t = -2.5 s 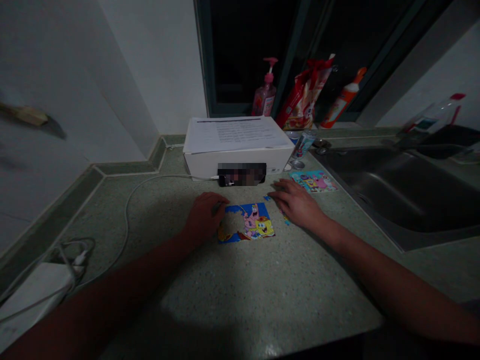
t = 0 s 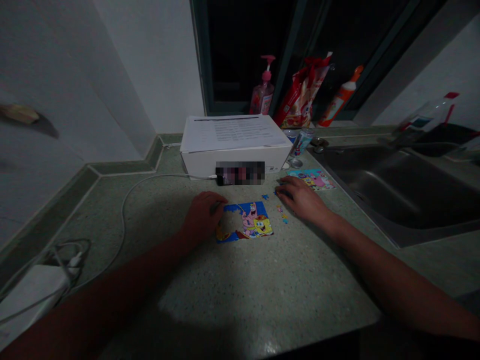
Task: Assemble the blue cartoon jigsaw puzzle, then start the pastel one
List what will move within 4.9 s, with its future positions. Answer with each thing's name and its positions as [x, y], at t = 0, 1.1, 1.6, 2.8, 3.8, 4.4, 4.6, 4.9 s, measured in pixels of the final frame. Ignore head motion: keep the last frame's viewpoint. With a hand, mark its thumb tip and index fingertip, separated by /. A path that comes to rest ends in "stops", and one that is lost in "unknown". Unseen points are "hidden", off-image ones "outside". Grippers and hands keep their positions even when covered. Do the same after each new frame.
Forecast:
small blue jigsaw piece: [277, 191] [245, 216] hidden hidden hidden hidden hidden hidden
left hand: [219, 204]/[225, 204] [241, 226]/[243, 228] [239, 221]/[240, 222] [239, 222]/[240, 223] [241, 224]/[243, 226] [244, 229]/[244, 227] [241, 225]/[243, 222] [237, 222]/[241, 222]
right hand: [279, 193]/[275, 192] [246, 222]/[247, 221] [255, 214]/[249, 215] [254, 220]/[249, 223] [248, 226]/[244, 220] [249, 225]/[247, 227] [267, 206]/[264, 205] [286, 195]/[282, 195]

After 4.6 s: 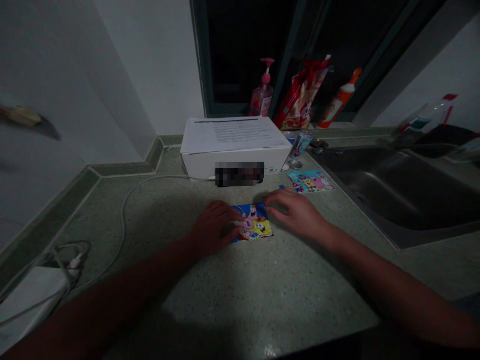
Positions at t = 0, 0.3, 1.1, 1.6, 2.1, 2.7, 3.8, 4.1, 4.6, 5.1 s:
blue and yellow jigsaw piece: [296, 212] [296, 212] [296, 212] [296, 212] [296, 212] [294, 215] [247, 229] [246, 227] hidden hidden
left hand: [241, 227]/[243, 224] [238, 224]/[242, 224] [238, 223]/[242, 224] [239, 223]/[243, 225] [239, 224]/[244, 225] [238, 222]/[242, 223] [247, 235]/[249, 234] [245, 234]/[249, 233] [240, 221]/[240, 224] [240, 221]/[239, 224]
right hand: [267, 207]/[264, 207] [286, 196]/[282, 197] [296, 208]/[295, 212] [299, 216]/[299, 219] [303, 211]/[297, 214] [297, 218]/[299, 218] [246, 232]/[252, 228] [247, 230]/[252, 225] [256, 218]/[253, 219] [256, 222]/[250, 222]

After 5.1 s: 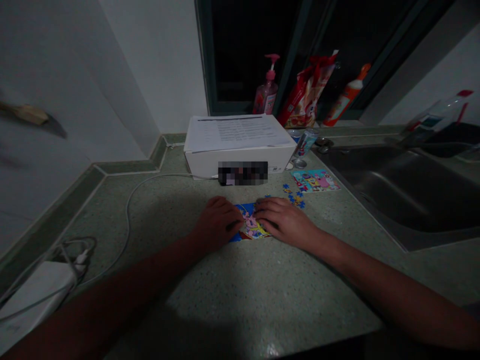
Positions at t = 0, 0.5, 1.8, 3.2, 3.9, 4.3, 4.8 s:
left hand: [242, 220]/[242, 223] [243, 221]/[242, 224] [242, 223]/[244, 225] [225, 205]/[230, 206] stops
right hand: [259, 221]/[252, 221] [258, 221]/[253, 221] [261, 218]/[256, 218] [295, 191]/[292, 193] [286, 206]/[281, 208] [285, 209]/[278, 207] [282, 210]/[284, 211]

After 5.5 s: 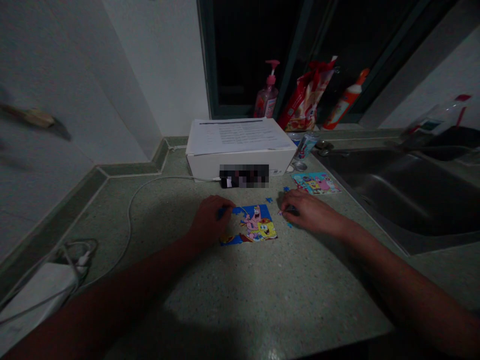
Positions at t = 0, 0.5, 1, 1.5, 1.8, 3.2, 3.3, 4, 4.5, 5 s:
pink jigsaw piece: [281, 212] [278, 214] [255, 229] [253, 230] [251, 230] hidden hidden hidden hidden hidden
left hand: [227, 208]/[232, 210] [232, 212]/[239, 215] [249, 237]/[254, 237] [246, 237]/[255, 241] [244, 236]/[251, 239] [244, 226]/[244, 230] [243, 224]/[242, 228] [245, 230]/[247, 233] stops
right hand: [284, 212]/[282, 214] [288, 213]/[286, 216] [257, 229]/[260, 230] [252, 232]/[255, 230] [252, 232]/[258, 235] [261, 222]/[258, 225] [262, 222]/[257, 227] [260, 226]/[254, 229] stops

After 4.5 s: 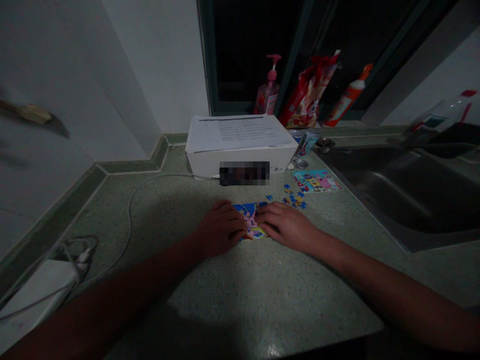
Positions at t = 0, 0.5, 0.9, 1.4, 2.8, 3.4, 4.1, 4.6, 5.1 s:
turquoise and yellow jigsaw piece: [290, 222] [290, 222] [290, 222] [290, 222] [290, 222] [290, 222] [288, 221] [270, 216] [252, 223]
left hand: [245, 229]/[247, 232] [245, 230]/[247, 233] [245, 230]/[247, 233] [246, 231]/[247, 233] [229, 206]/[234, 207] [225, 202]/[230, 203] [226, 203]/[230, 203] [237, 214]/[240, 215] [243, 224]/[245, 226]
right hand: [260, 223]/[254, 226] [260, 224]/[255, 225] [260, 224]/[254, 226] [261, 224]/[254, 226] [271, 211]/[264, 212] [291, 212]/[290, 216] [292, 220]/[292, 220] [268, 218]/[274, 218] [253, 226]/[258, 226]

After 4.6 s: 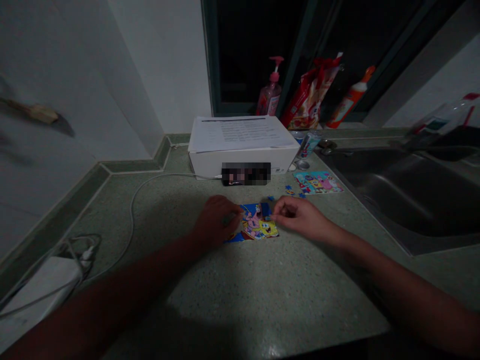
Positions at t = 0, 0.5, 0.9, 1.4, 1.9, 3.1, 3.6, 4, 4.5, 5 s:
turquoise and yellow jigsaw piece: [271, 217] [254, 223] [254, 221] [249, 224] [249, 229] [257, 217] [258, 216] [260, 213] [260, 215] [258, 217]
left hand: [239, 214]/[242, 215] [244, 224]/[246, 226] [242, 222]/[242, 226] [243, 225]/[243, 229] [244, 229]/[244, 233] [226, 198]/[229, 201] [227, 198]/[230, 201] [227, 198]/[230, 201] [228, 199]/[230, 201] [248, 225]/[248, 222]
right hand: [270, 218]/[276, 219] [255, 227]/[260, 226] [255, 223]/[255, 222] [256, 229]/[252, 228] [253, 231]/[254, 233] [260, 220]/[253, 219] [261, 219]/[255, 217] [261, 216]/[261, 215] stops

